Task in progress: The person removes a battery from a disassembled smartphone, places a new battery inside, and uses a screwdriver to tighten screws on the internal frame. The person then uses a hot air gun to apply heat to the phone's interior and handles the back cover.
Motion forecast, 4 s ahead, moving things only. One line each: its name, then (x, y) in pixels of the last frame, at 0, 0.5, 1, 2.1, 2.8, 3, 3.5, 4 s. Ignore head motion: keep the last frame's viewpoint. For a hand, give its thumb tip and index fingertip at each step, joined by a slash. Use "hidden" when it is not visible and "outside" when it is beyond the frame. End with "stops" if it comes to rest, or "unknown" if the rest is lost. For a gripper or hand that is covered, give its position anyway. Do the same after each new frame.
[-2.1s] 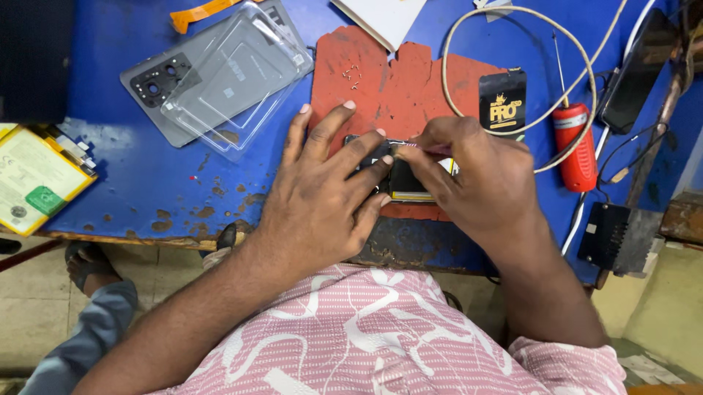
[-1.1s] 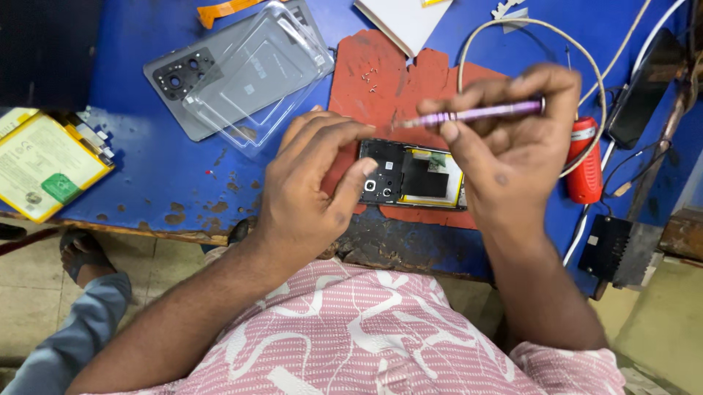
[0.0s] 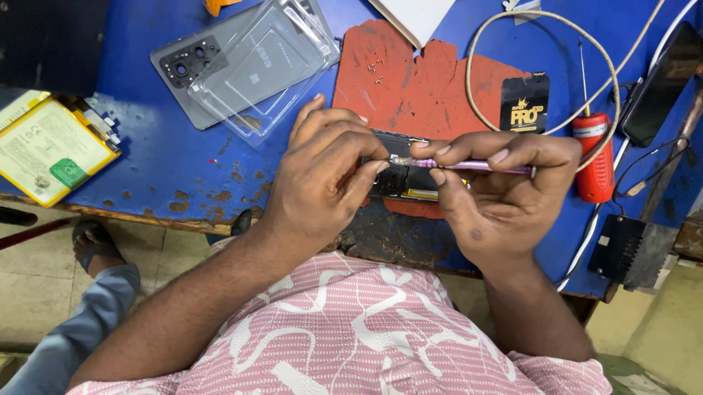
purple precision screwdriver: (464, 165) (464, 165) (469, 180) hidden (433, 173) (493, 135) (455, 69) (461, 147)
left hand: (383, 166)/(377, 157) (383, 170)/(378, 160) (388, 198)/(400, 136) (381, 195)/(397, 128) (382, 195)/(396, 129) (389, 184)/(389, 121) (360, 149)/(355, 111) (384, 157)/(377, 145)
right hand: (443, 173)/(504, 160) (441, 174)/(502, 158) (444, 182)/(492, 172) (418, 178)/(443, 170) (414, 178)/(448, 155) (443, 136)/(493, 112) (433, 77)/(489, 48) (437, 152)/(506, 134)

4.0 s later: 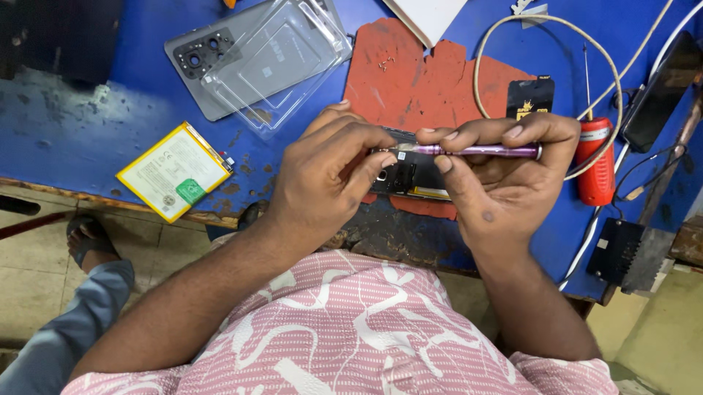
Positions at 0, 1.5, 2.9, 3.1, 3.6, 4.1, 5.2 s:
purple precision screwdriver: (468, 150) (480, 180) (444, 194) (444, 189) (445, 189) (466, 184) (456, 185)
left hand: (392, 158)/(385, 147) (394, 178)/(396, 167) (380, 168)/(382, 162) (380, 177)/(378, 169) (385, 183)/(378, 174) (384, 187)/(377, 178) (381, 183)/(375, 173)
right hand: (443, 155)/(512, 138) (459, 186)/(524, 172) (422, 198)/(452, 188) (424, 188)/(459, 179) (425, 195)/(454, 185) (445, 191)/(505, 173) (432, 193)/(495, 176)

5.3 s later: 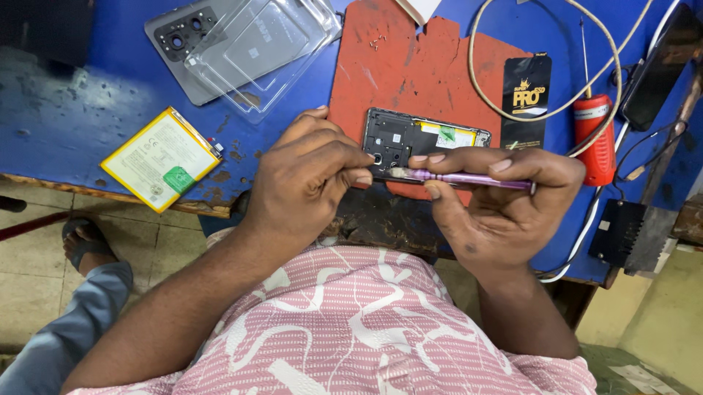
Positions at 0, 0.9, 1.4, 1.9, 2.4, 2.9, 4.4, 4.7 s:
purple precision screwdriver: (461, 179) (415, 178) (392, 177) (387, 175) (449, 172) (425, 182) (424, 128) (399, 123)
left hand: (371, 171)/(365, 162) (341, 150)/(333, 156) (354, 151)/(352, 143) (356, 159)/(351, 150) (366, 169)/(353, 164) (363, 171)/(352, 164) (360, 182)/(364, 90) (360, 182)/(364, 89)
right hand: (429, 184)/(498, 167) (387, 191)/(413, 176) (386, 189)/(408, 180) (380, 189)/(400, 170) (420, 177)/(484, 151) (397, 186)/(452, 169) (400, 126)/(433, 113) (393, 134)/(414, 111)

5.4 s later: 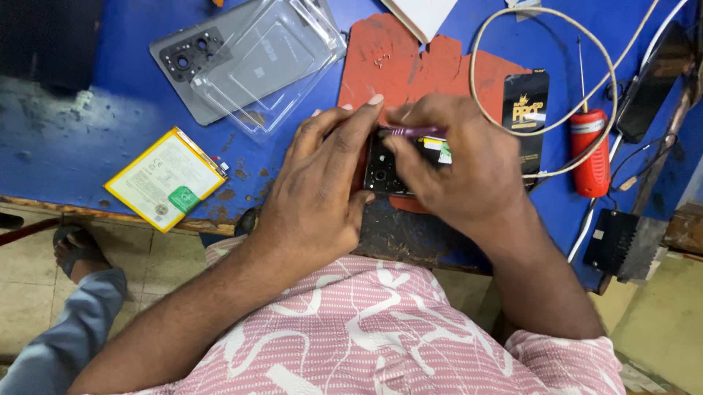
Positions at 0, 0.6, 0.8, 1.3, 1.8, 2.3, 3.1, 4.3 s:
purple precision screwdriver: (415, 132) (429, 125) (480, 47) (478, 42) (471, 125) (456, 159) (464, 141) (459, 131)
left hand: (366, 194)/(375, 96) (369, 194)/(376, 97) (377, 193)/(375, 98) (370, 172)/(367, 118) (372, 172)/(372, 137) (372, 172)/(368, 163) (375, 199)/(389, 111) (377, 199)/(388, 111)
right hand: (390, 141)/(420, 119) (405, 129)/(429, 102) (445, 58)/(494, 26) (450, 55)/(501, 19) (448, 132)/(512, 105) (432, 170)/(493, 150) (441, 139)/(481, 124) (425, 142)/(463, 119)

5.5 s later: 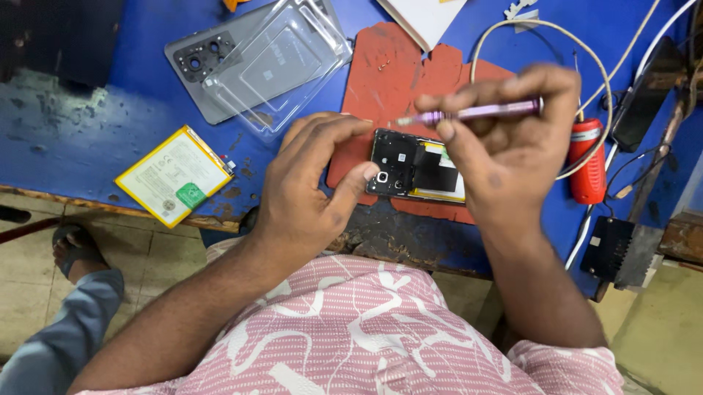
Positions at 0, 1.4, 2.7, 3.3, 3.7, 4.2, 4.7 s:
purple precision screwdriver: (470, 113) (448, 173) hidden (428, 170) (480, 74) (483, 95) (449, 146)
left hand: (371, 170)/(362, 128) (385, 202)/(386, 140) (372, 196)/(386, 121) (371, 197)/(385, 120) (381, 191)/(383, 116) (372, 168)/(370, 124) (373, 171)/(369, 162)
right hand: (442, 117)/(504, 93) (423, 178)/(468, 159) (406, 182)/(429, 165) (405, 178)/(434, 157) (442, 81)/(495, 55) (455, 97)/(522, 69) (427, 157)/(481, 131)

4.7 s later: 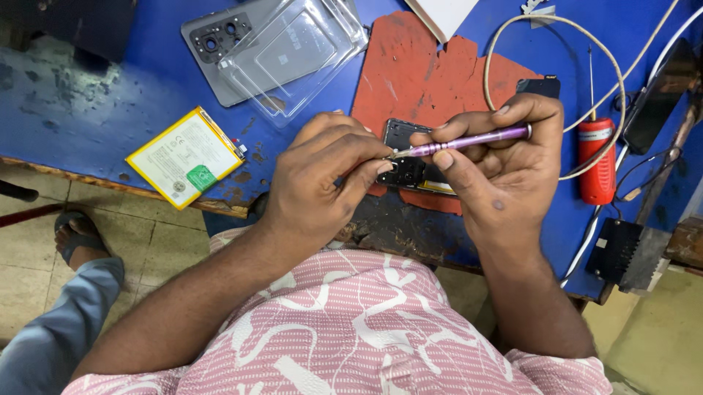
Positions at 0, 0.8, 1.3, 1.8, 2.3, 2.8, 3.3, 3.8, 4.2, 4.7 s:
purple precision screwdriver: (464, 142) (473, 151) (471, 154) (451, 167) (432, 164) (413, 161) (422, 161) (458, 169) (450, 170) (452, 197)
left hand: (385, 164)/(382, 154) (382, 165)/(381, 157) (383, 165)/(381, 154) (374, 150)/(373, 147) (370, 148)/(375, 142) (370, 152)/(374, 144) (380, 162)/(371, 159) (384, 169)/(371, 167) (382, 169)/(369, 167) (389, 196)/(411, 124)
right hand: (441, 152)/(497, 127) (446, 160)/(508, 136) (446, 160)/(511, 141) (419, 170)/(464, 154) (410, 177)/(434, 159) (402, 170)/(426, 156) (403, 172)/(431, 148) (433, 176)/(488, 155) (422, 176)/(481, 155) (428, 192)/(463, 182)

